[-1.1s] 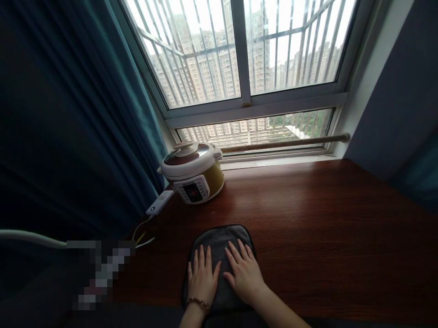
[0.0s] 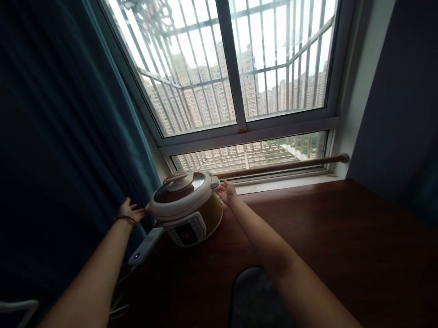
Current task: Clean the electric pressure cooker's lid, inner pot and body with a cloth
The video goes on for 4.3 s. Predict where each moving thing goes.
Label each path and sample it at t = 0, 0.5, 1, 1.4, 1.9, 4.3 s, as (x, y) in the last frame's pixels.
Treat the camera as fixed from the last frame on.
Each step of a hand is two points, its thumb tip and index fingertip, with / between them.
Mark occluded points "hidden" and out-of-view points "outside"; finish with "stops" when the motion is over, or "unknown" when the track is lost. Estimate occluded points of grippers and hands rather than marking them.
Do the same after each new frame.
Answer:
gold and white pressure cooker body: (192, 221) (192, 223) (216, 229) (255, 231) (264, 231) (264, 231)
round pressure cooker lid: (181, 192) (183, 193) (207, 192) (249, 191) (257, 190) (257, 190)
left hand: (136, 196)/(146, 201) (127, 204)/(144, 207) (147, 199)/(161, 206) (187, 192)/(200, 199) (208, 207)/(214, 207) (217, 323)/outside

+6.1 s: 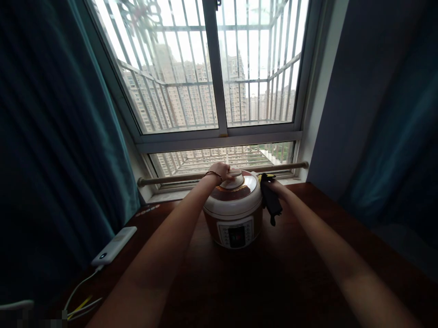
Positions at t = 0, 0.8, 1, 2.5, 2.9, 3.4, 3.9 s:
left hand: (235, 179)/(228, 173) (234, 179)/(228, 174) (234, 179)/(228, 173) (237, 178)/(234, 174) (244, 168)/(235, 170) (242, 172)/(239, 173) (243, 176)/(239, 174)

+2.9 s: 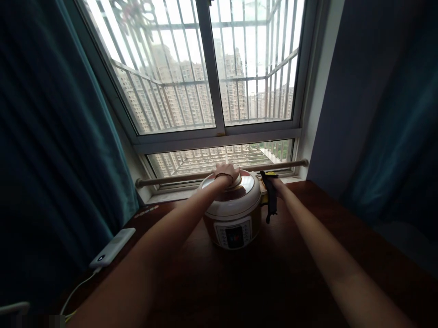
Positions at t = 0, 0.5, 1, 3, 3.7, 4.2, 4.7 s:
gray and yellow cloth: (270, 193) (271, 194) (270, 194) (285, 237) outside outside (188, 322)
round pressure cooker lid: (231, 190) (229, 190) (229, 190) hidden (151, 294) (153, 289) (161, 278)
left hand: (241, 167)/(232, 170) (240, 172)/(237, 172) (240, 176)/(236, 174) unknown
right hand: (265, 179)/(265, 179) (266, 179)/(266, 179) (265, 179)/(266, 179) (290, 220)/(278, 212) (191, 299)/(191, 285) (188, 299)/(194, 284) (190, 286)/(195, 273)

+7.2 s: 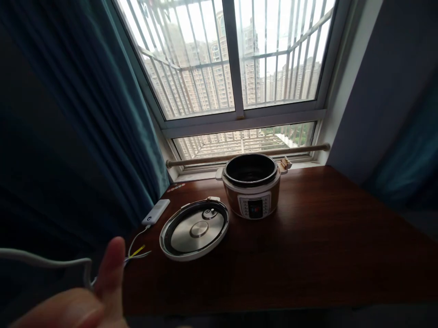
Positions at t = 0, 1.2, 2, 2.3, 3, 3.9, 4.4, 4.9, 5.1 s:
gray and yellow cloth: hidden (310, 140) (281, 173) (280, 172) hidden (340, 252) (315, 262) (311, 258) (309, 256)
dark inner pot: (251, 169) (251, 169) (249, 168) (249, 168) (249, 158) (284, 246) (272, 261) (270, 258) (268, 252)

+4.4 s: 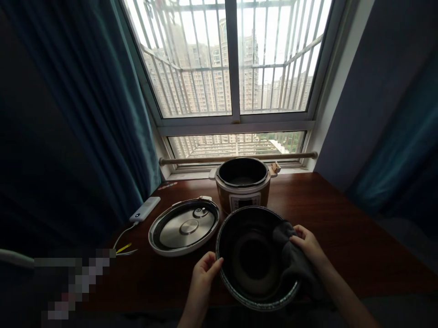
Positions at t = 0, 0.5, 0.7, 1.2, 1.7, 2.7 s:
gray and yellow cloth: (295, 258) (292, 255) (291, 253) (291, 251) (289, 239) (254, 290)
right hand: (290, 238)/(291, 235) (286, 236)/(287, 233) (286, 235)/(287, 233) (293, 230)/(292, 227) (290, 227)/(292, 226) (251, 285)/(246, 288)

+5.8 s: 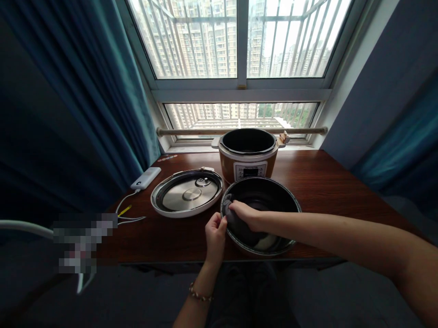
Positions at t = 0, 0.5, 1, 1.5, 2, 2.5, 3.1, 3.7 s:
gray and yellow cloth: (238, 221) (232, 214) (232, 196) (231, 178) (247, 188) (282, 217) (245, 218) (257, 240)
right hand: (229, 209)/(227, 212) (226, 198)/(225, 196) unknown

